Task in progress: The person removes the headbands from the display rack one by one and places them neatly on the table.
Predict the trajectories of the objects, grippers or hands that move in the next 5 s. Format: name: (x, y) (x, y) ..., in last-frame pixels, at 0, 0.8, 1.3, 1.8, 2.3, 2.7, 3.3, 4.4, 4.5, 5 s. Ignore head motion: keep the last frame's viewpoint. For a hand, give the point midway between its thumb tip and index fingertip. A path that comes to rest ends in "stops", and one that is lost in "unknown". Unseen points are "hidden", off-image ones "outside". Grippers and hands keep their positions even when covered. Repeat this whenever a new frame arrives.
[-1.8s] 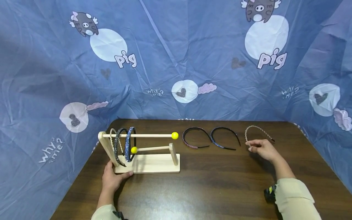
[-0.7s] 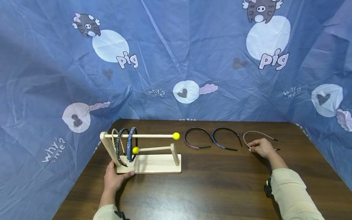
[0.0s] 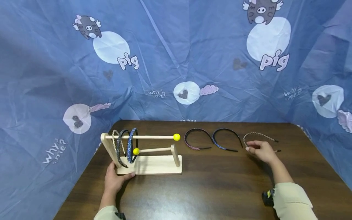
wide blue rhinestone headband: (132, 145) (132, 145) (132, 145) (132, 145) (132, 145) (132, 145) (132, 145) (131, 145) (132, 143) (138, 137)
right hand: (241, 144) (222, 143) (201, 145) (181, 149) (169, 150) (155, 154) (139, 155) (133, 157) (134, 156) (139, 149)

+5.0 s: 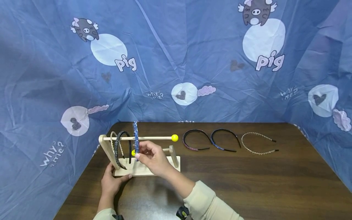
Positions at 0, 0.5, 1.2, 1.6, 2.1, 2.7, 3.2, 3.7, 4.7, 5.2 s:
wide blue rhinestone headband: (136, 138) (151, 129) (168, 121) (174, 119) (180, 119) (200, 117) (216, 125) (237, 129) (281, 133) (296, 136)
right hand: (137, 150) (152, 141) (166, 130) (173, 129) (178, 126) (197, 125) (211, 131) (230, 133) (266, 139) (280, 143)

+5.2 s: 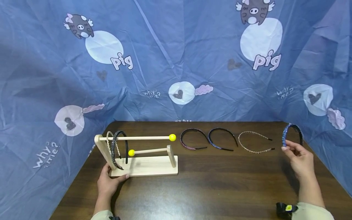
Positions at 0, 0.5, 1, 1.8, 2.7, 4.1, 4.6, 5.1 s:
wide blue rhinestone headband: (291, 135) (301, 143) (294, 147) (295, 151) stops
right hand: (276, 142) (284, 147) (281, 150) (278, 153) (279, 148) (231, 142) (208, 145) (189, 149)

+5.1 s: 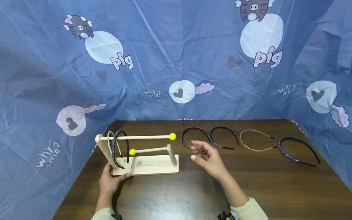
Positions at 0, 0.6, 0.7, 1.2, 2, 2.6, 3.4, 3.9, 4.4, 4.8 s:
black rhinestone headband: (119, 147) (119, 147) (119, 147) (119, 147) (119, 147) (119, 146) (125, 146) (133, 137) (142, 131) (150, 127)
right hand: (189, 148) (165, 155) (161, 155) (143, 156) (121, 156) (118, 157) (123, 153) (133, 148) (142, 145) (149, 142)

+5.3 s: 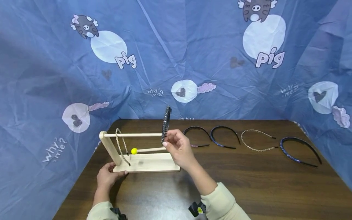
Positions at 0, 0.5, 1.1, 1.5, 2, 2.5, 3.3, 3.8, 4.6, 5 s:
black rhinestone headband: (166, 123) (178, 124) (189, 125) (195, 137) (202, 145) (201, 153) (196, 163) stops
right hand: (164, 138) (177, 139) (184, 138) (189, 147) (192, 154) (191, 162) (187, 170) (186, 170) (172, 167) (157, 168)

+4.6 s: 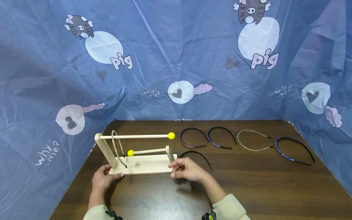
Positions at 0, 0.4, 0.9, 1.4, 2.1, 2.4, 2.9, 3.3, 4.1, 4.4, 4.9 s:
thin gold twisted headband: (118, 147) (118, 147) (118, 147) (118, 147) (118, 147) (118, 147) (118, 147) (116, 144) (122, 143) (123, 142) (126, 138)
right hand: (169, 168) (154, 169) (142, 162) (130, 157) (121, 155) (121, 154) (119, 155) (117, 157) (119, 155) (121, 152) (126, 151)

